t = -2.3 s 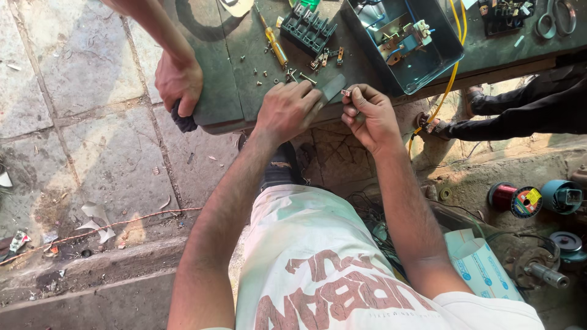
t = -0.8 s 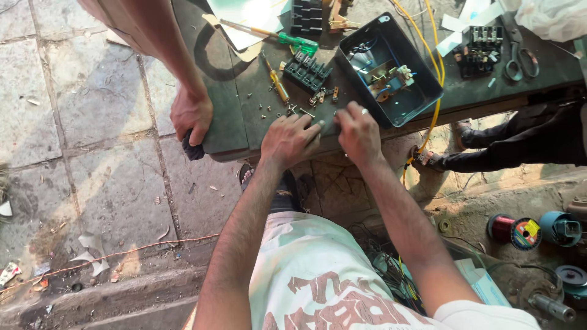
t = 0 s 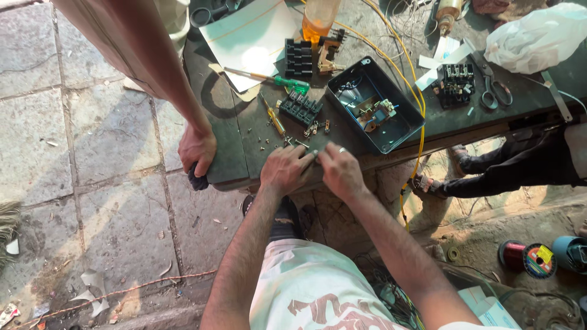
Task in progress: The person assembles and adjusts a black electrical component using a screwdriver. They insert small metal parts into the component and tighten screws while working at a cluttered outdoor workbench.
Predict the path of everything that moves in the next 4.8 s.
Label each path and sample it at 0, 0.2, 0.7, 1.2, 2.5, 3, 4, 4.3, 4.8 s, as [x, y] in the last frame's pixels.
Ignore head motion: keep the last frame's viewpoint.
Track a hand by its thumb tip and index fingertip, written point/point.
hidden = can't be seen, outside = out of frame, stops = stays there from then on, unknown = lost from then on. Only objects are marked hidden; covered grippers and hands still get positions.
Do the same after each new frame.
right hand: [324, 157]/[323, 153] [325, 152]/[327, 151] [321, 156]/[323, 155] [326, 157]/[324, 155] [331, 157]/[329, 157] [331, 155]/[329, 155] [333, 148]/[332, 146] [333, 151]/[327, 152] [330, 154]/[327, 153]

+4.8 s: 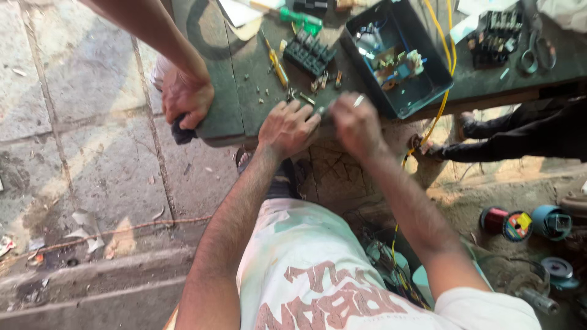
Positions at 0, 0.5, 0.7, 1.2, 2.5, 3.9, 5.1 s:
right hand: [340, 113]/[337, 112] [343, 110]/[339, 110] [342, 114]/[339, 112] [346, 111]/[339, 107] [365, 115]/[356, 119] [328, 115]/[331, 112] [336, 114]/[331, 115]

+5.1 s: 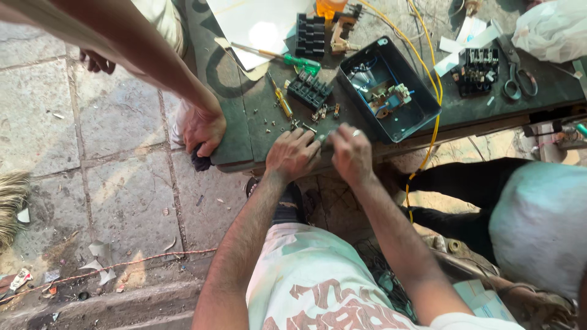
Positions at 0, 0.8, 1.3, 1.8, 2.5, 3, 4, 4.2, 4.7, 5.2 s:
left hand: [317, 153]/[317, 142] [318, 153]/[315, 145] [318, 152]/[314, 145] [318, 155]/[315, 145] [317, 154]/[314, 149] [316, 152]/[312, 150] [319, 153]/[316, 150] [321, 156]/[317, 149] [321, 154]/[319, 146] [317, 164]/[315, 156]
right hand: [338, 138]/[333, 139] [335, 133]/[336, 134] [330, 139]/[330, 140] [338, 137]/[331, 138] [345, 132]/[345, 131] [353, 136]/[347, 141] [346, 120]/[347, 114] [345, 113]/[344, 105] [326, 123]/[326, 116] [297, 134]/[304, 131]

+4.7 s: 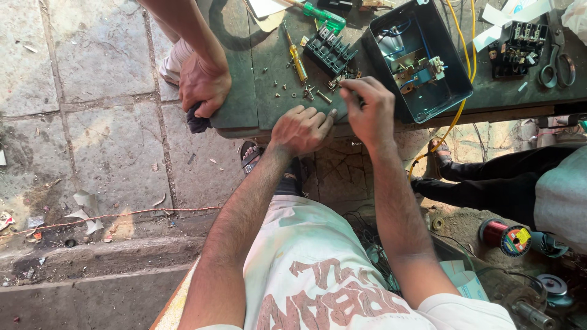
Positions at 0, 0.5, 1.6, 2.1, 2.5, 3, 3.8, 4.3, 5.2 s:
small copper contact: hidden hidden [352, 121] [349, 101] [346, 78] hidden hidden hidden hidden
left hand: [331, 124]/[329, 115] [324, 134]/[323, 126] [327, 125]/[327, 116] stops
right hand: [342, 89]/[343, 80] [307, 98]/[314, 95] [350, 129]/[354, 124] [349, 109]/[354, 103] [349, 83]/[350, 74] [336, 89]/[342, 79] [343, 90]/[348, 85] [333, 89]/[338, 83] [349, 83]/[349, 86]

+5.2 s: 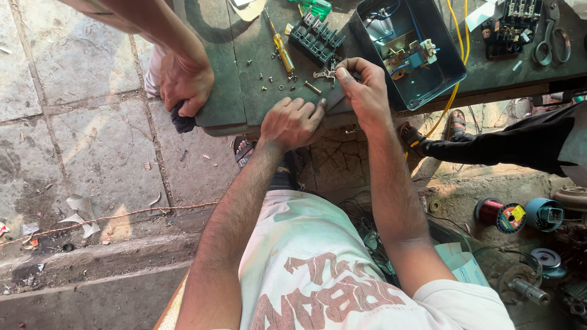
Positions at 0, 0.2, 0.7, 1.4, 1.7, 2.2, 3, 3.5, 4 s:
right hand: [339, 72]/[338, 74] [334, 74]/[337, 68] [314, 73]/[320, 71] [344, 92]/[341, 88] [356, 62]/[356, 53] [345, 76]/[349, 66] [356, 54]/[355, 45] [346, 62]/[345, 56] [355, 59]/[352, 49]

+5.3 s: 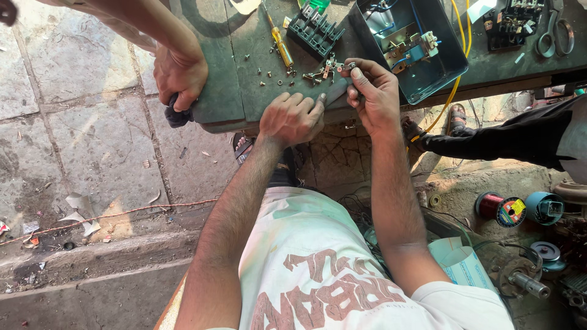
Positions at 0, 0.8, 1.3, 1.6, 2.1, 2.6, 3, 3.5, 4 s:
grey sandpaper strip: [335, 93] [335, 88] [330, 84] [289, 66] [217, 36] stops
black slotted contact block: [315, 32] [315, 32] [315, 32] [315, 32] [315, 32] [315, 32] [306, 32] [295, 38] [320, 59]
left hand: [317, 108]/[319, 101] [319, 105]/[317, 102] [314, 90]/[313, 86] [223, 75]/[227, 85] [206, 59]/[199, 69] [248, 52]/[243, 54] [252, 37]/[251, 40] [277, 32]/[261, 26] [299, 37]/[291, 24]
right hand: [355, 71]/[350, 63] [355, 69]/[357, 54] [384, 129]/[385, 119] [374, 109]/[375, 101] [355, 71]/[356, 62] outside [301, 45]/outside [303, 50]/outside [351, 58]/outside

